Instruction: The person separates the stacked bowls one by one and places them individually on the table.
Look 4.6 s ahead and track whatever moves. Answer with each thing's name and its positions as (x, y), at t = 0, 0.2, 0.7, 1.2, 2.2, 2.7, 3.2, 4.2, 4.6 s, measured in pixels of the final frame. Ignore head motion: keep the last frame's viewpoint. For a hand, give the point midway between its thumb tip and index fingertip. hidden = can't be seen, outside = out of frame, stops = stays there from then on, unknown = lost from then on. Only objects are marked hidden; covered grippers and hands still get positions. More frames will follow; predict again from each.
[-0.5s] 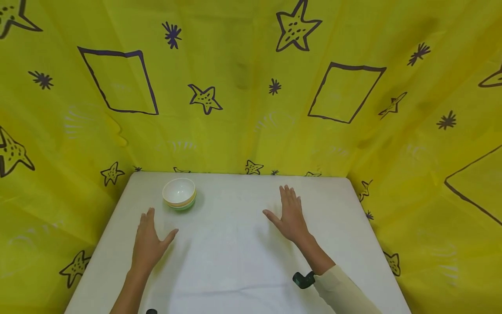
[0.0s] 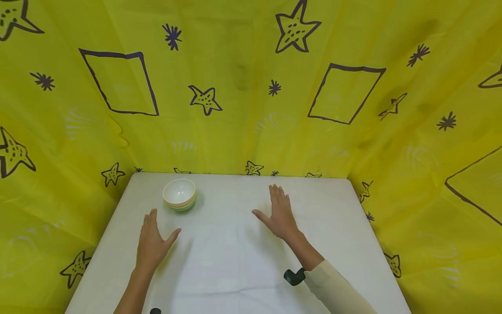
left hand: (169, 222) (169, 222) (171, 222) (173, 217) (175, 213) (177, 212) (178, 209) (180, 204) (181, 203)
right hand: (266, 199) (260, 198) (246, 195) (236, 194) unknown

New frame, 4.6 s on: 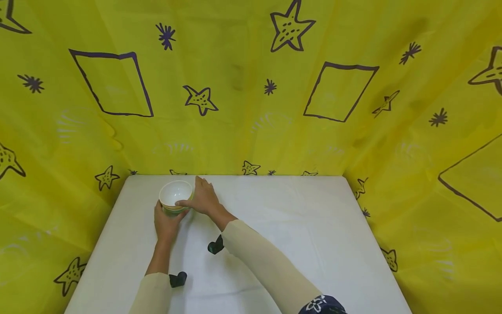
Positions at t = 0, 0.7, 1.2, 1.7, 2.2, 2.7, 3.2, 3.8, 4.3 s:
white bowl: (176, 193) (175, 193) (174, 193) (175, 193) (175, 192) (176, 189) (178, 188) (195, 179) (202, 183)
right hand: (190, 189) (183, 194) (184, 193) (181, 196) (182, 196) (182, 192) (183, 191) (199, 184) (206, 187)

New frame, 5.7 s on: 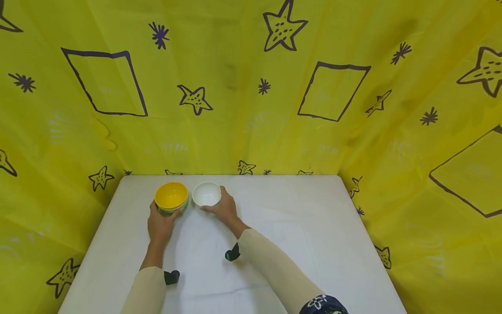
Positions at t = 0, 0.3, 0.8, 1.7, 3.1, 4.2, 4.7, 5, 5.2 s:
right hand: (212, 198) (212, 198) (212, 190) (184, 189) (178, 197) (177, 201) (175, 198) stops

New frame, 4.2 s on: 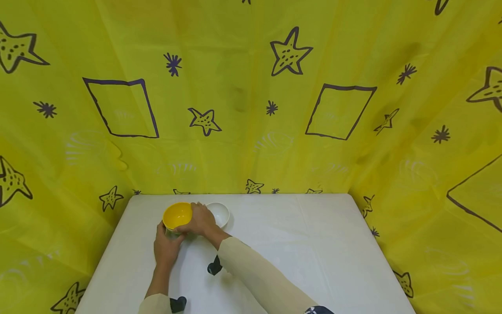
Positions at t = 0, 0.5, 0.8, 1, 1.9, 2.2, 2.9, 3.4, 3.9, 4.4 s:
yellow bowl: (177, 215) (177, 214) (176, 213) (175, 211) (182, 207) (188, 204) (204, 203) (221, 201) (237, 204) (247, 208)
right hand: (185, 219) (183, 216) (182, 215) (181, 215) (187, 210) (194, 207) (211, 205) (228, 203) (244, 206) (252, 211)

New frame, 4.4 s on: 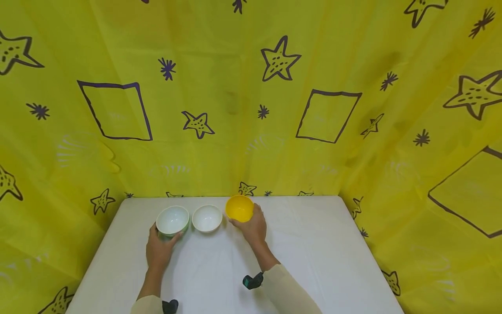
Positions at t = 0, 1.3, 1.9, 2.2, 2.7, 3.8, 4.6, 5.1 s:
right hand: (245, 212) (245, 220) (241, 214) (231, 213) (208, 212) (187, 220) (180, 223) (180, 222)

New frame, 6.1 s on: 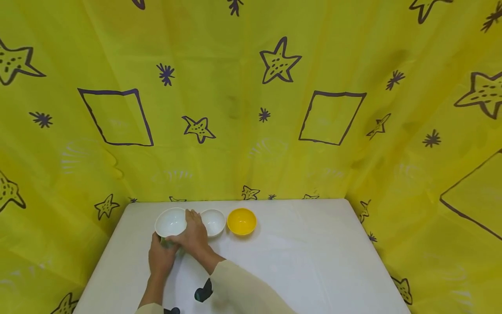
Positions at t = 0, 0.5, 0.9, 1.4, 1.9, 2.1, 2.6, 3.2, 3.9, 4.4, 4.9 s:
white bowl: (171, 222) (175, 219) (182, 217) (200, 211) (218, 206) (223, 205) (238, 205) (261, 206) (272, 213) (277, 218) (276, 221)
right hand: (179, 225) (184, 222) (191, 220) (209, 214) (226, 209) (232, 209) (246, 208) (268, 210) (280, 217) (285, 223) (284, 225)

